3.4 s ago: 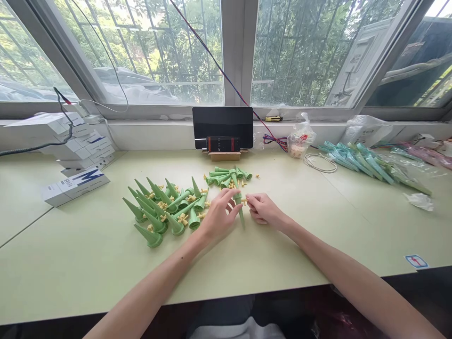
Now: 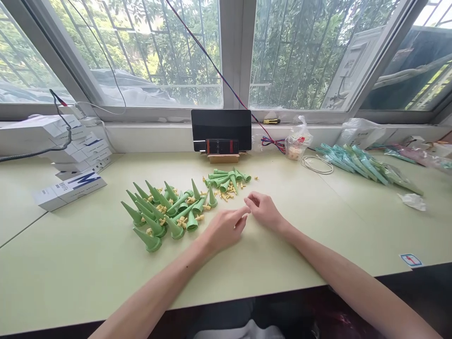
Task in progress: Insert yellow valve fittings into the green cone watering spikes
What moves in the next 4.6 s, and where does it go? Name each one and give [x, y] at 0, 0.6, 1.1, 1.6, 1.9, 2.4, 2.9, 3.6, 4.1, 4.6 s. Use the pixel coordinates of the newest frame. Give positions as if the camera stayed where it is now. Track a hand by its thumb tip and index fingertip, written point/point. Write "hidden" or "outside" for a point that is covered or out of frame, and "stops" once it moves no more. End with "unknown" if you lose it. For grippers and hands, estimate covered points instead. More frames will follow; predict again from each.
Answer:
bunch of green cones and yellow fittings: [227, 181] [224, 182] [224, 186] [233, 190] [237, 195] [242, 197] [242, 197] [242, 197] [242, 197] [251, 200]
left hand: [243, 218]/[250, 220] [244, 230]/[252, 233] [243, 233]/[252, 235] [244, 233]/[253, 236] [244, 231]/[250, 235] [241, 222]/[248, 225] [232, 209]/[238, 212] [225, 204]/[229, 201] [237, 203]/[238, 199] [252, 221]/[249, 199]
right hand: [246, 199]/[251, 208] [215, 180]/[215, 175] [200, 181]/[201, 179] [214, 188]/[211, 191] [218, 195]/[216, 194] [217, 183]/[214, 175] [211, 183]/[207, 187] [229, 196]/[228, 198] [252, 164]/[249, 165] [253, 176]/[248, 181]

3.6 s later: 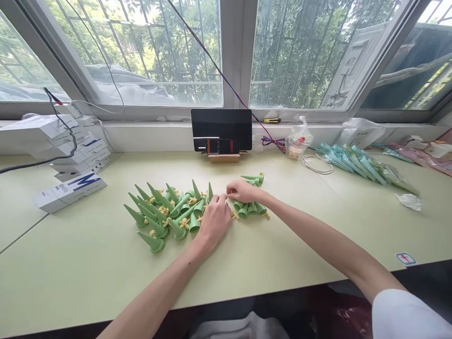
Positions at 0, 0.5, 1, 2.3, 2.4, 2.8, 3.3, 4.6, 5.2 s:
bunch of green cones and yellow fittings: [250, 205] [250, 205] [252, 201] [254, 202] [254, 203] [253, 203] [252, 204] [252, 196] [252, 196]
left hand: [226, 204]/[230, 201] [238, 204]/[239, 200] [253, 221]/[250, 199] [246, 211]/[244, 199] [243, 207]/[243, 200] [241, 206]/[243, 207] [241, 206]/[243, 208] [243, 208]/[242, 201] [239, 204]/[244, 199]
right hand: [230, 196]/[229, 198] [252, 163]/[249, 165] [253, 176]/[248, 181] [259, 185]/[255, 184] [257, 189]/[254, 185] [254, 197]/[253, 192] [255, 196]/[255, 197] [249, 203]/[253, 196] [251, 200]/[253, 190]

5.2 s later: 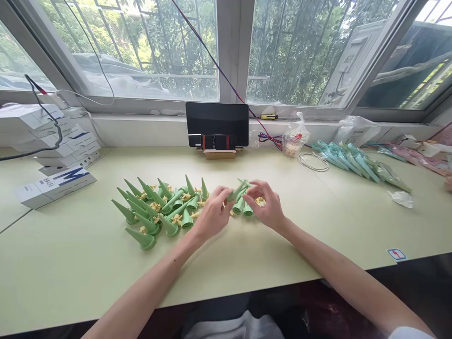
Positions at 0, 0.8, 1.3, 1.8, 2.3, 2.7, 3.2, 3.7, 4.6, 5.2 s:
green cone spike: [237, 192] [223, 181] [223, 181] [224, 183] [224, 182] [225, 182] [234, 189] [233, 189] [236, 197] [235, 190]
left hand: [234, 201]/[238, 196] [226, 188]/[230, 190] [227, 188]/[230, 193] [229, 190]/[231, 196] [229, 190]/[231, 195] [232, 193]/[230, 194] [240, 201]/[237, 200] [238, 202]/[237, 198] stops
right hand: [245, 197]/[248, 187] [232, 215]/[233, 218] [233, 212]/[234, 216] [234, 211]/[233, 215] [233, 211]/[232, 217] [246, 195]/[244, 200] [244, 199]/[241, 200] [243, 199]/[241, 202] [243, 200]/[242, 197] [245, 197]/[243, 195]

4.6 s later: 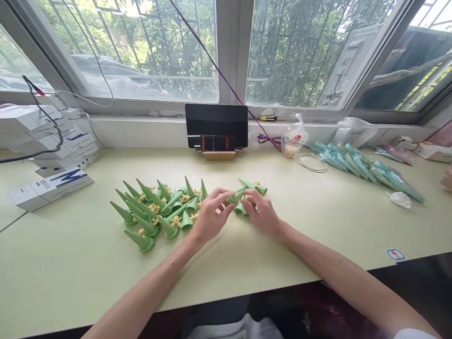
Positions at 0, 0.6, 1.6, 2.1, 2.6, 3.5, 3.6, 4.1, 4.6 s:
green cone spike: [235, 198] [234, 191] [233, 195] [230, 187] [235, 188] [238, 191] [238, 191] [240, 195] [237, 189]
yellow valve fitting: [240, 197] [241, 196] [240, 198] [246, 189] [243, 195] [242, 200] [242, 200] [245, 199] [243, 194]
left hand: [235, 204]/[240, 197] [238, 203]/[237, 197] [234, 201]/[236, 193] [233, 198]/[233, 190] [236, 198]/[234, 192] [238, 204]/[237, 195] [238, 204]/[237, 195] [238, 207]/[241, 198] [239, 201]/[235, 193]
right hand: [243, 201]/[241, 198] [245, 198]/[242, 196] [242, 197]/[244, 208] [250, 191]/[247, 192] [246, 198]/[244, 199] [245, 199]/[248, 207] [244, 198]/[251, 207] [245, 193]/[251, 209] [244, 194]/[247, 202]

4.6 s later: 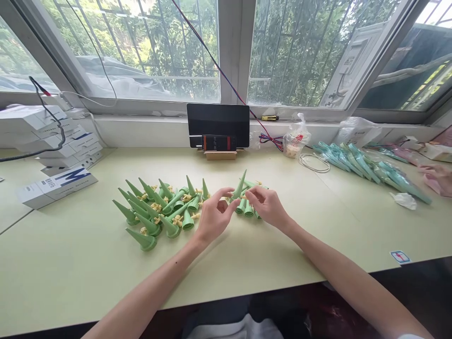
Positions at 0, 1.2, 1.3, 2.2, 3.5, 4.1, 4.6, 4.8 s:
green cone spike: [239, 188] [237, 190] [238, 190] [238, 190] [241, 197] [240, 193] stops
left hand: [240, 201]/[236, 193] [240, 202]/[236, 195] [239, 202]/[237, 195] [242, 203]/[239, 203] [242, 206]/[243, 202] [240, 201]/[238, 200] [241, 200]/[238, 202] [242, 200]/[239, 204]
right hand: [246, 194]/[248, 202] [243, 196]/[248, 208] [244, 196]/[247, 207] [248, 197]/[247, 204] [245, 195]/[251, 208] [243, 197]/[247, 208] [241, 201]/[248, 211] [242, 201]/[249, 212]

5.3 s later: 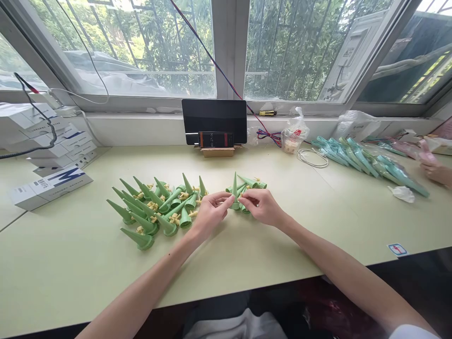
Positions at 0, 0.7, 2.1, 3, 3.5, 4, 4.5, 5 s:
green cone spike: [234, 188] [233, 188] [218, 202] hidden hidden hidden hidden hidden
left hand: [239, 198]/[236, 203] [239, 197]/[235, 200] [228, 198]/[230, 197] [230, 200]/[234, 202] [229, 198]/[233, 202] [230, 199]/[232, 205] [228, 193]/[235, 193] [232, 193]/[240, 194]
right hand: [240, 199]/[248, 209] [240, 198]/[245, 208] [248, 186]/[251, 198] [246, 188]/[252, 200] [245, 189]/[248, 200] [245, 189]/[248, 200] [245, 189]/[248, 201] [239, 197]/[238, 195]

